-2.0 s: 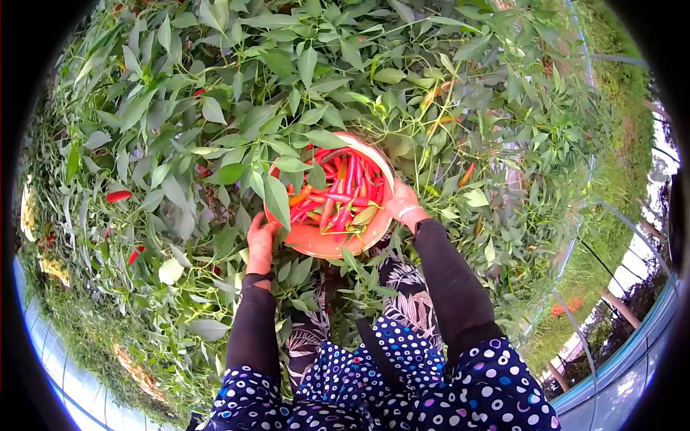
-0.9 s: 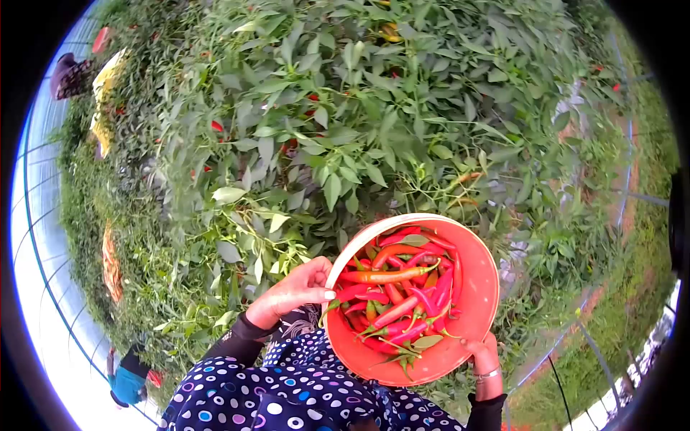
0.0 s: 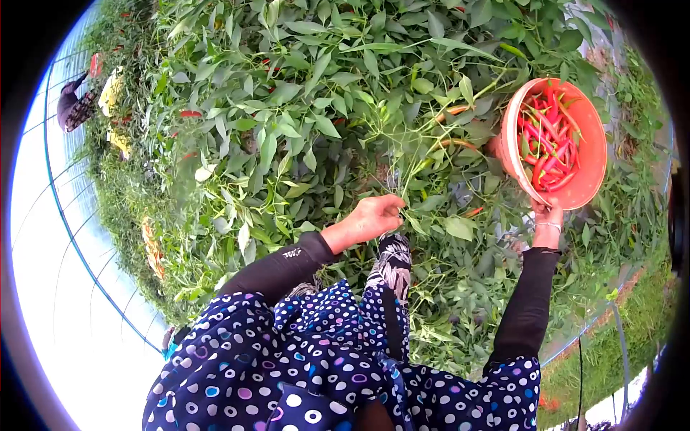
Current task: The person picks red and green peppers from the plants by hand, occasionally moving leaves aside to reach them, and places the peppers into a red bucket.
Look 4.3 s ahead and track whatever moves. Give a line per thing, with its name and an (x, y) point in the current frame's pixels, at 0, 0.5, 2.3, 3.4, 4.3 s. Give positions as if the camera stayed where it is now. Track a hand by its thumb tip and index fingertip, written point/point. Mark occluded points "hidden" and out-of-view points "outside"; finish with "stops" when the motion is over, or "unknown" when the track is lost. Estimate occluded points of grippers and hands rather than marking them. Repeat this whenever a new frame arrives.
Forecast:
leafy pepper plant branch: hidden hidden (188, 129) (188, 112) (165, 143)
left hand: (397, 223)/(400, 206) (269, 240)/(269, 229) (181, 164)/(181, 160) (188, 113)/(195, 113) (166, 170)/(166, 170)
right hand: (548, 196)/(546, 193) (552, 194)/(547, 192) (321, 190)/(327, 187) (296, 186)/(302, 182) (230, 178)/(237, 169)

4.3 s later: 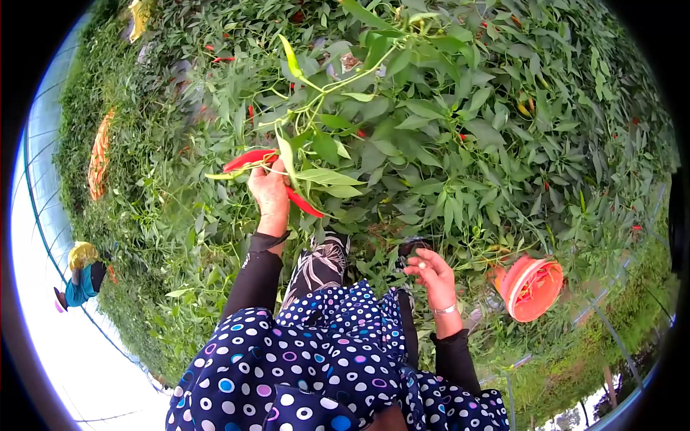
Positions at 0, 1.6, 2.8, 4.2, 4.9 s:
bunch of red chili peppers: hidden hidden hidden (415, 205) (424, 222)
leafy pepper plant branch: (302, 119) (465, 169) (415, 189) (391, 202) (389, 203)
left hand: (281, 156)/(279, 155) (455, 196)/(462, 174) (427, 205)/(427, 199) (396, 200)/(394, 197) (395, 202)/(392, 199)
right hand: (423, 264)/(419, 252) (516, 308)/(516, 301) (389, 232)/(396, 218) (397, 242)/(402, 229) (427, 218)/(427, 216)

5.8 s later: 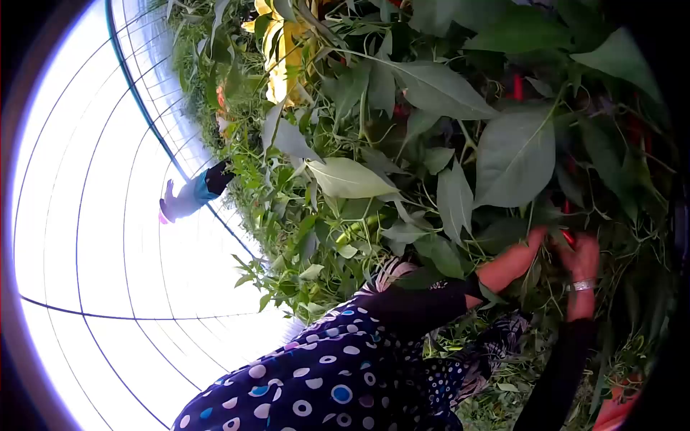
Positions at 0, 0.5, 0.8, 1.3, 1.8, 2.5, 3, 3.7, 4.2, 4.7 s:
bunch of red chili peppers: (568, 237) (616, 314) (626, 230) hidden hidden hidden (577, 217) (595, 228) (613, 269) (620, 311)
leafy pepper plant branch: (528, 221) (512, 222) (526, 220) (529, 220) (531, 227) (532, 229) (534, 231) stops
left hand: (537, 230)/(543, 220) (530, 215)/(539, 210) (543, 217)/(546, 211) (540, 211)/(542, 203) (549, 222)/(549, 209) (549, 223)/(548, 212) (549, 218)/(548, 207) (555, 218)/(552, 209) (553, 220)/(550, 212) (549, 218)/(550, 208)
right hand: (561, 244)/(569, 234) (628, 311)/(626, 302) (608, 230)/(610, 219) (566, 190)/(565, 174) (603, 195)/(608, 179) (630, 202)/(629, 190) (572, 237)/(577, 225) (585, 239)/(591, 218) (599, 269)/(609, 248) (607, 316)/(614, 297)

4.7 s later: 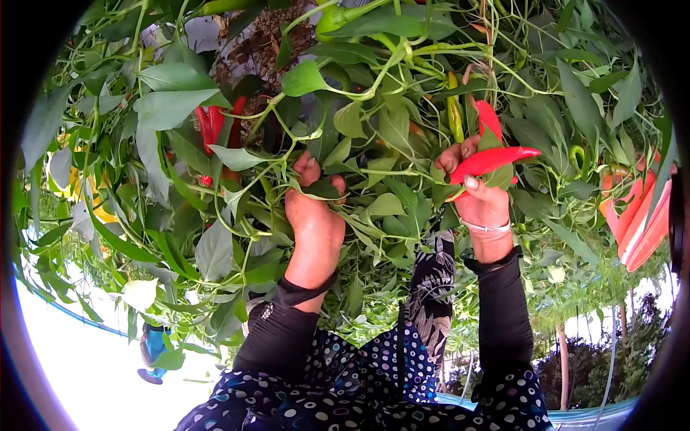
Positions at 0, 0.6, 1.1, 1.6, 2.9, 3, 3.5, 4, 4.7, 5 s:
bunch of red chili peppers: (491, 157) (589, 356) hidden hidden hidden hidden hidden hidden hidden hidden
bunch of red and brownish chili peppers: (216, 129) (216, 129) (216, 129) (217, 128) (190, 107) (186, 96) (328, 173) (142, 154) (184, 131) (200, 124)
leafy pepper plant branch: (315, 183) (301, 172) (303, 170) (305, 184) (297, 191) (303, 189) (314, 170) (285, 224) (308, 227) (283, 201)
left hand: (310, 161)/(310, 149) (308, 152)/(304, 135) (308, 155)/(305, 143) (304, 164)/(311, 154) (318, 176)/(331, 172) (323, 162)/(336, 159) (326, 165)/(339, 166) (337, 196)/(348, 188) (348, 224)/(347, 213) (318, 176)/(327, 163)
right hand: (473, 183)/(470, 149) (591, 369)/(584, 358) (659, 279)/(658, 268) (208, 153)/(223, 131) (199, 139)/(210, 115) (195, 140)/(202, 116) (306, 257)/(287, 195) (152, 215)/(129, 170) (174, 180)/(178, 160) (193, 195)/(181, 153)

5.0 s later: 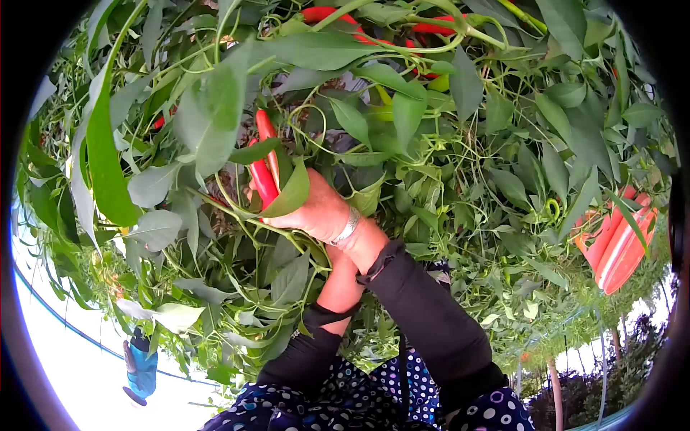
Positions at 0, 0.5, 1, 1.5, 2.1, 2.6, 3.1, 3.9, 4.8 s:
bunch of red and brownish chili peppers: (265, 167) (392, 237) (481, 257) (482, 245) (520, 319) hidden hidden hidden hidden
bunch of long red chili peppers: (336, 22) (336, 22) (336, 22) (336, 22) (336, 22) (336, 22) (336, 22) (351, 60) (428, 314)
leafy pepper plant branch: (323, 242) (344, 223) (370, 243) (375, 227) (357, 218) (365, 216) (360, 223) (345, 242) (338, 228)
left hand: (357, 225)/(362, 215) (357, 220)/(364, 210) (364, 229)/(377, 216) (372, 214)/(378, 198) (358, 202)/(361, 194) (357, 204)/(357, 193) (363, 209)/(370, 196) (358, 217)/(367, 204) (354, 220)/(365, 207)
right hand: (268, 230)/(256, 191) (361, 274)/(367, 243) (463, 274)/(470, 247) (448, 260)/(462, 238) (509, 338)/(521, 310) (641, 296)/(647, 289) (411, 164)/(405, 141) (374, 100)/(364, 40) (417, 257)/(431, 221)

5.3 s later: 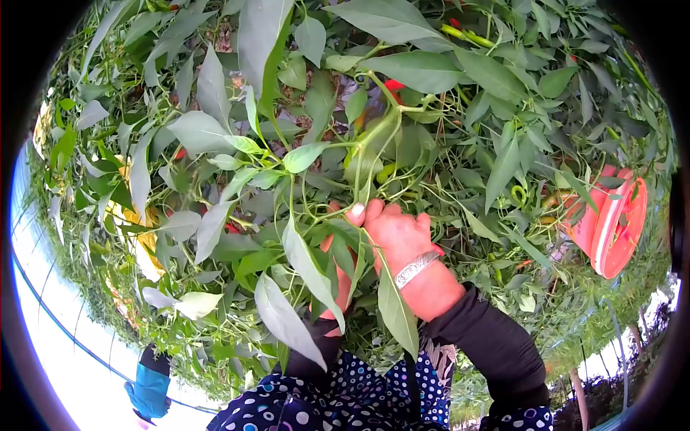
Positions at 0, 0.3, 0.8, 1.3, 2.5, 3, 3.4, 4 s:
bunch of long red chili peppers: (437, 251) (418, 275) (386, 312) (471, 214) (550, 252) (399, 119) (483, 168) (623, 277)
leafy pepper plant branch: (343, 213) (334, 215) (329, 225) (331, 217) (338, 225) (355, 220) (350, 211) (333, 211)
left hand: (346, 226)/(351, 201) (344, 222)/(349, 206) (351, 243)/(355, 223) (349, 219)/(365, 209) (342, 254)/(344, 240) (340, 261)/(341, 246) (348, 250)/(348, 234) (344, 252)/(344, 238)
right hand: (376, 231)/(379, 216) (366, 270)/(365, 250) (368, 271)/(362, 254) (450, 201)/(446, 185) (550, 236)/(551, 221) (408, 140)/(418, 119) (471, 171)/(465, 151) (637, 268)/(636, 260)

